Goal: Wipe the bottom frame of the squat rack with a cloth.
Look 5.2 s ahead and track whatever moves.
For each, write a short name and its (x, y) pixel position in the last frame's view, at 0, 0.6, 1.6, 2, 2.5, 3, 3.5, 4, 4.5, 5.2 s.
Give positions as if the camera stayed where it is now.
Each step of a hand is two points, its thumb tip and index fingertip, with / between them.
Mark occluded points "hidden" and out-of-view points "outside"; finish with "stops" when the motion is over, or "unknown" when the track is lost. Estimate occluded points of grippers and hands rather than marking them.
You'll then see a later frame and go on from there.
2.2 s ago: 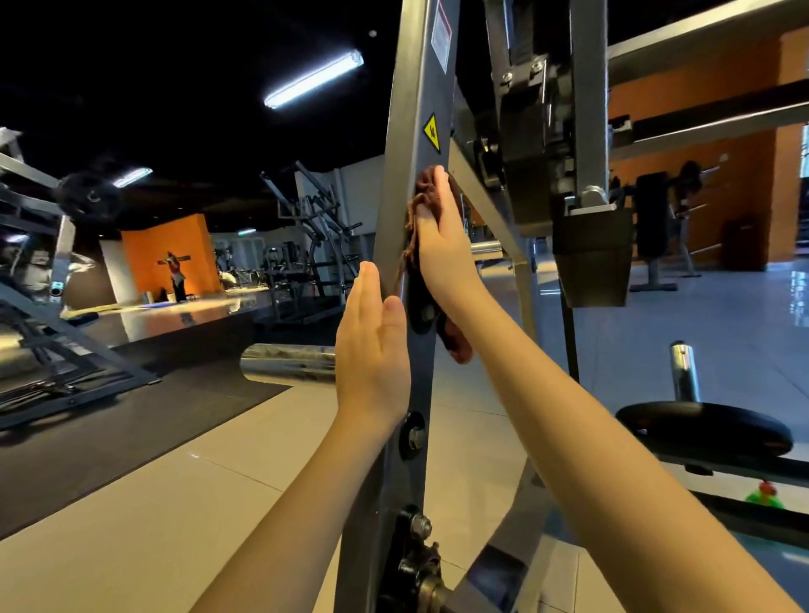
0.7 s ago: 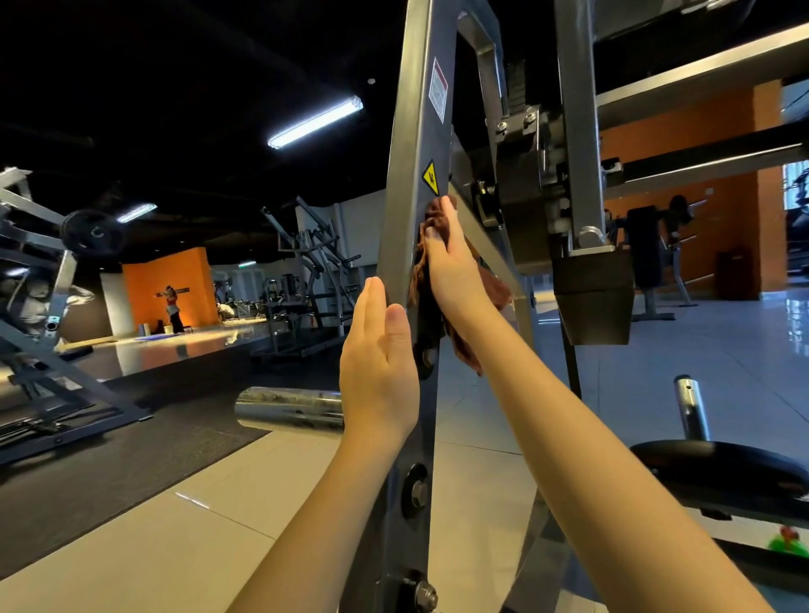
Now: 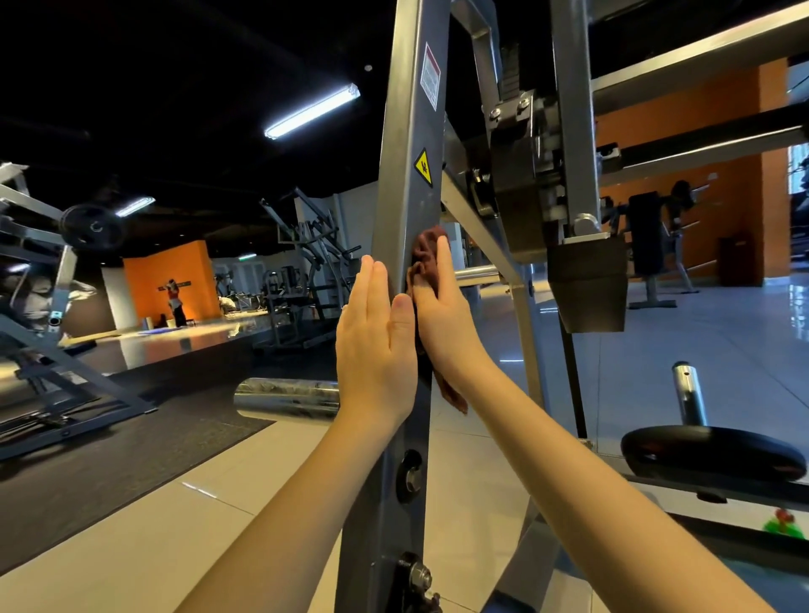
dark reddish-brown cloth: (425, 272) (419, 232) (420, 329) (428, 355) (434, 468) (422, 445) (418, 490) (485, 542) outside outside
left hand: (404, 292)/(375, 255) (398, 254)/(373, 222) (414, 352)/(384, 299) (418, 351)/(383, 298) (401, 350)/(381, 302) (383, 424)/(374, 367) (377, 422)/(370, 367) (385, 490)/(372, 429) outside/(438, 537) outside/(498, 601)
right hand: (412, 275)/(443, 232) (408, 244)/(425, 198) (408, 340)/(421, 288) (419, 385)/(422, 333) (422, 448)/(424, 384) (402, 447)/(431, 384) (414, 453)/(423, 400) (491, 486)/(483, 435) (493, 606)/(472, 572) outside

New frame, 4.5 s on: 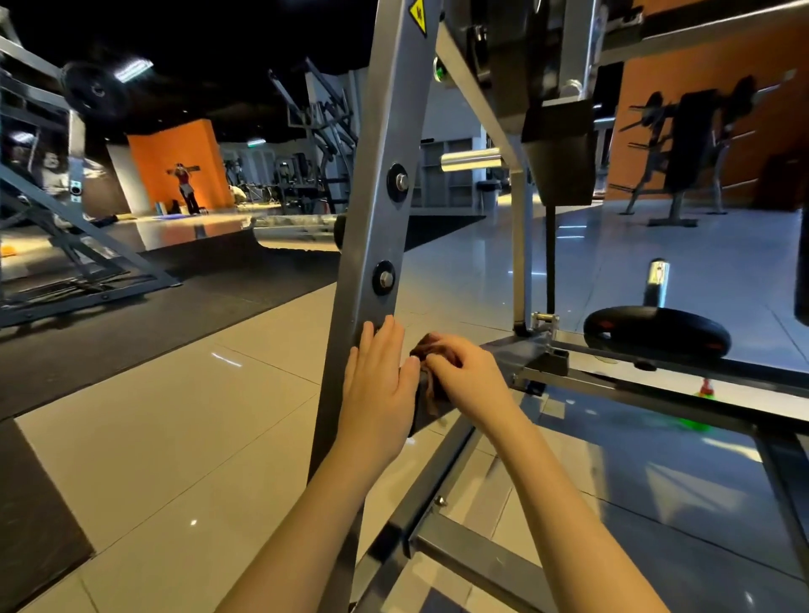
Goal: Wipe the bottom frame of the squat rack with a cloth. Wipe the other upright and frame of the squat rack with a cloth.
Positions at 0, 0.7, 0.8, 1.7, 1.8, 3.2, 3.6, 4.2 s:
dark reddish-brown cloth: (431, 379) (468, 433) (475, 453) (476, 535) (473, 556) (475, 556) (509, 570) (551, 570)
left hand: (409, 348)/(398, 310) (434, 375)/(432, 345) (455, 410)/(453, 377) (433, 535)/(432, 495) (432, 533)/(430, 492) (432, 546)/(432, 527) (458, 553)/(453, 515) (473, 555)/(462, 520)
right hand: (430, 353)/(421, 340) (472, 401)/(469, 387) (482, 422)/(478, 408) (465, 532)/(469, 526) (466, 515)/(466, 513) (479, 544)/(489, 538) (512, 570)/(523, 558) (504, 580)/(514, 559)

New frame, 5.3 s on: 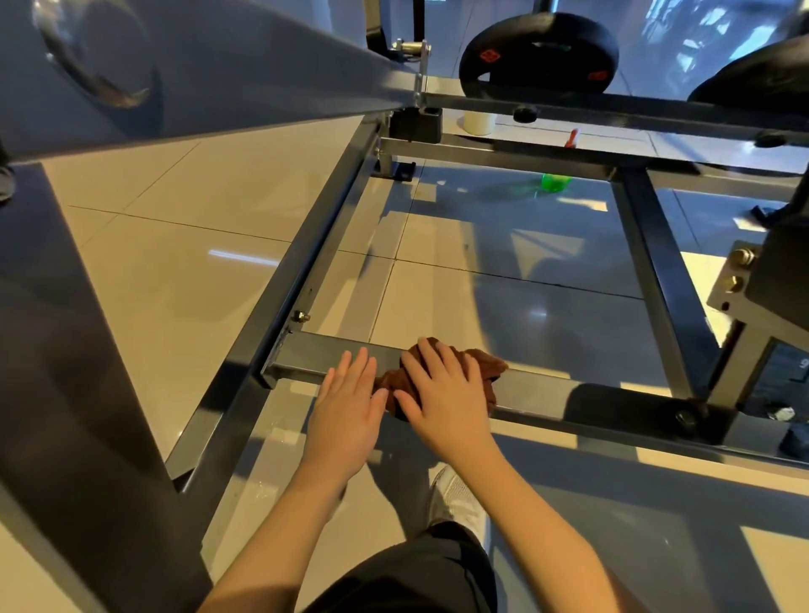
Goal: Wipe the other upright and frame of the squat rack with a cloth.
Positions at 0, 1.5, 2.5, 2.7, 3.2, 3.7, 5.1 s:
dark reddish-brown cloth: (449, 374) (467, 381) (496, 415) (503, 453) outside outside hidden
left hand: (382, 388)/(373, 348) (398, 381)/(392, 345) (431, 396)/(424, 368) (439, 409)/(432, 385) (633, 583)/(627, 584) outside unknown
right hand: (403, 390)/(414, 363) (438, 378)/(442, 362) (463, 436)/(454, 395) (499, 447)/(497, 414) outside/(733, 570) outside unknown

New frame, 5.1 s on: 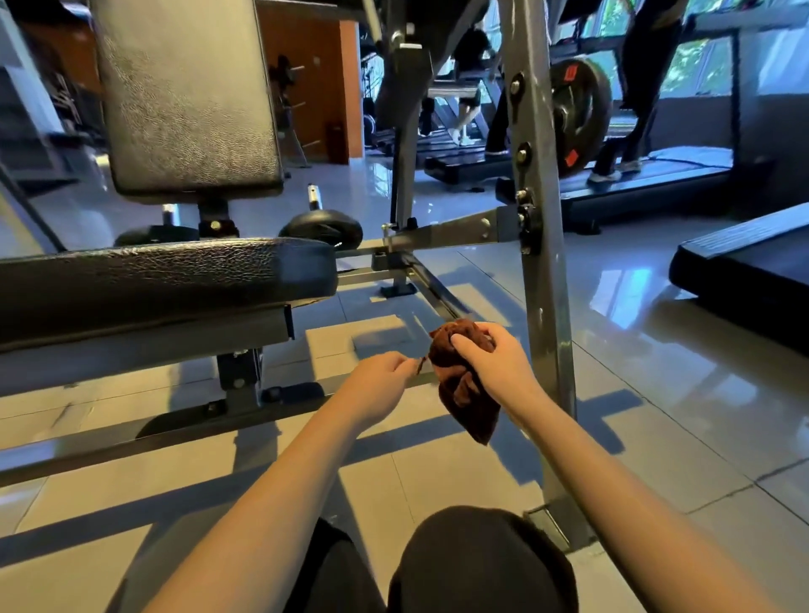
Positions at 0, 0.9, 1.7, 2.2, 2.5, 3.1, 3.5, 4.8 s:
dark reddish-brown cloth: (463, 377) (420, 352) (403, 371) (434, 361) (414, 366) (446, 357) (444, 359) (433, 370)
left hand: (414, 353)/(419, 372) (374, 368)/(368, 360) (374, 384)/(363, 364) (376, 384)/(365, 366) (377, 384)/(366, 364) (391, 381)/(385, 365) (389, 384)/(384, 367) (390, 379)/(387, 378)
right hand: (454, 333)/(459, 327) (414, 333)/(414, 330) (398, 380)/(392, 376) (420, 360)/(420, 358) (411, 372)/(407, 368) (438, 363)/(440, 358) (440, 365)/(443, 358) (445, 384)/(434, 369)

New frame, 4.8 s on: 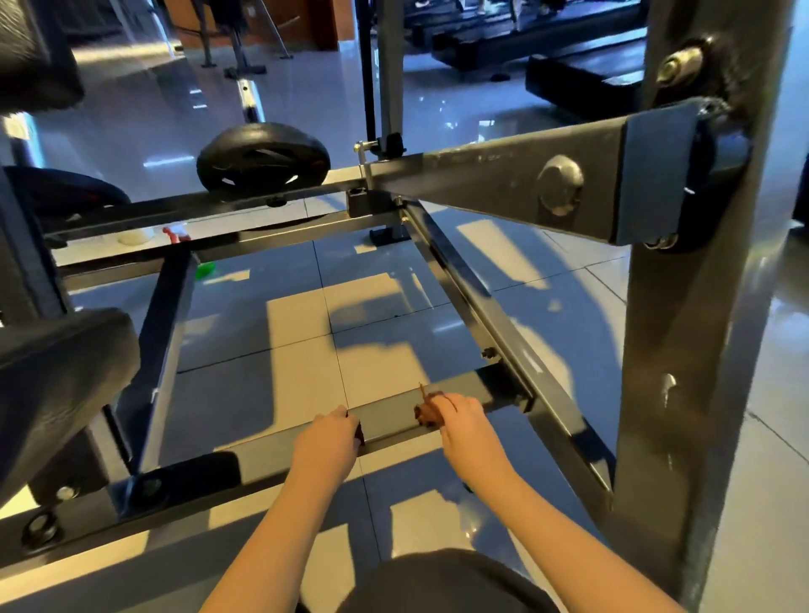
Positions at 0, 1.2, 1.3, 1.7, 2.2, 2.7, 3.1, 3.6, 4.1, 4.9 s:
dark reddish-brown cloth: (430, 411) (713, 63) (605, 166) (588, 175) (560, 107) (517, 133) (482, 157) (458, 158) (449, 157) (491, 155)
left hand: (357, 434)/(354, 425) (511, 173)/(498, 136) (507, 175)/(492, 146) (492, 195)/(475, 177) (503, 161)/(531, 182) (466, 197)/(481, 200) (436, 193)/(435, 190) (431, 168)/(434, 184) stops
right hand: (448, 437)/(431, 410) outside (574, 29)/(560, 95) (524, 105)/(510, 139) (538, 141)/(497, 130) (498, 114)/(479, 149) (455, 155)/(436, 162) (437, 155)/(420, 164) (426, 156)/(418, 169) (469, 149)/(445, 166)

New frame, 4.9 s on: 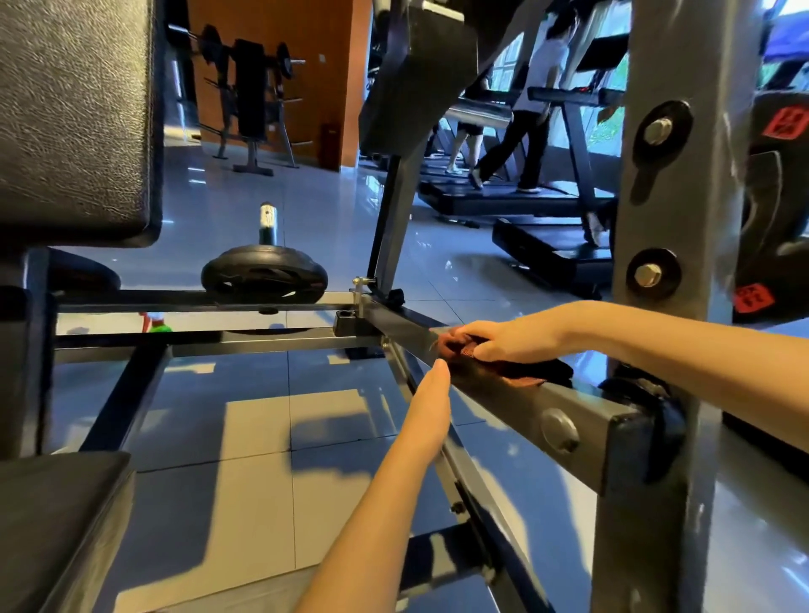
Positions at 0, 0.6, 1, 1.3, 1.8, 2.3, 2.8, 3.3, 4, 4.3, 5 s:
dark reddish-brown cloth: (493, 359) (478, 356) (570, 393) (524, 387) (498, 378) (466, 356) (476, 360) (471, 362) (462, 338) (497, 356) (481, 358)
left hand: (442, 356)/(441, 358) (452, 346)/(447, 325) (566, 345)/(561, 319) (532, 388)/(534, 401) (509, 385)/(494, 353) (468, 352)/(452, 329) (483, 351)/(459, 329) (478, 360)/(453, 338) (467, 333)/(455, 313) (529, 359)/(520, 327) (497, 342)/(482, 321)
right hand: (477, 353)/(453, 355) (485, 367)/(460, 349) (576, 333)/(550, 323) (566, 303)/(549, 326) (549, 306)/(540, 340) (543, 325)/(561, 372) (553, 314)/(545, 350) (537, 332)/(564, 379) (538, 332)/(539, 369) (544, 325)/(535, 352) (556, 322)/(567, 367)

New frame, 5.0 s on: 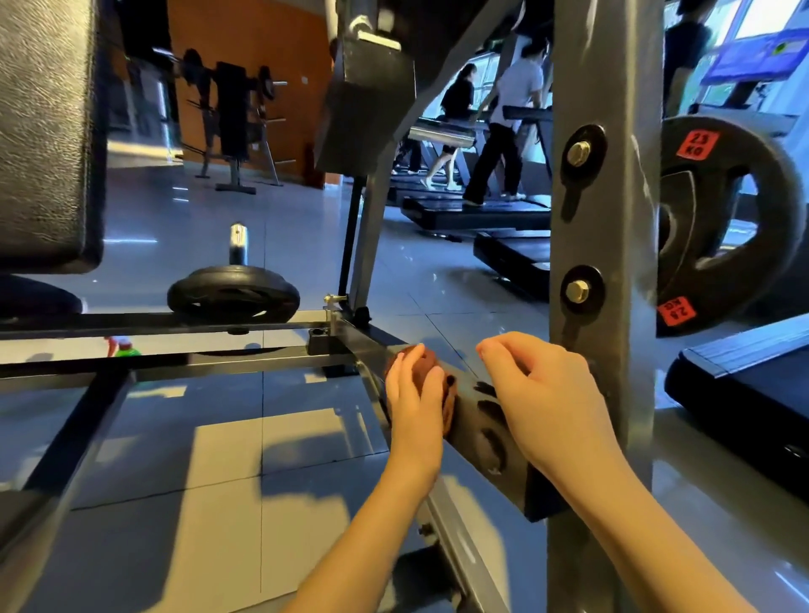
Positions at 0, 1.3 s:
dark reddish-brown cloth: (427, 377) (419, 358)
left hand: (442, 360)/(428, 339) (416, 345)/(431, 346)
right hand: (487, 341)/(495, 386) (491, 339)/(480, 374)

